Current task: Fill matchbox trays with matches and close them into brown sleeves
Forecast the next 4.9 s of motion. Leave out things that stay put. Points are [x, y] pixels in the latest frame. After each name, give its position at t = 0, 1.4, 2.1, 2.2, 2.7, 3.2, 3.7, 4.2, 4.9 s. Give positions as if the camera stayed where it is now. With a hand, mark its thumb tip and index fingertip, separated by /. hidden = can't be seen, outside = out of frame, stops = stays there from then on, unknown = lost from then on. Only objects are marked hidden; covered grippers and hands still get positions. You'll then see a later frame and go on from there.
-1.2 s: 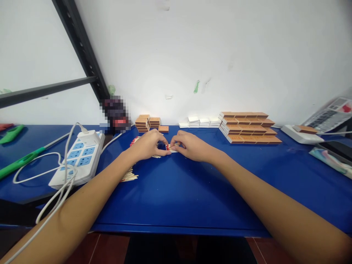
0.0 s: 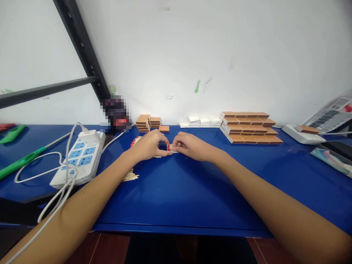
white matchbox tray with matches: [172, 149] [173, 150] [173, 150] [173, 150] [173, 150] [173, 150] [172, 148] [173, 148] [170, 139]
brown matchbox sleeve: [164, 128] [164, 128] [164, 128] [164, 128] [164, 128] [164, 128] [164, 129] [161, 129] [188, 139]
left hand: [171, 154]/[169, 148] [172, 154]/[168, 148] [172, 154]/[169, 149] [172, 154]/[169, 149] [172, 154]/[168, 149] [172, 153]/[169, 149] [171, 153]/[168, 149] [171, 153]/[168, 149] [170, 145]/[167, 141]
right hand: [173, 148]/[174, 149] [179, 146]/[172, 150] [173, 148]/[175, 149] [174, 147]/[175, 149] [176, 145]/[172, 148] [175, 145]/[172, 147] [168, 130]/[167, 124] [171, 132]/[169, 123] [190, 145]/[192, 137]

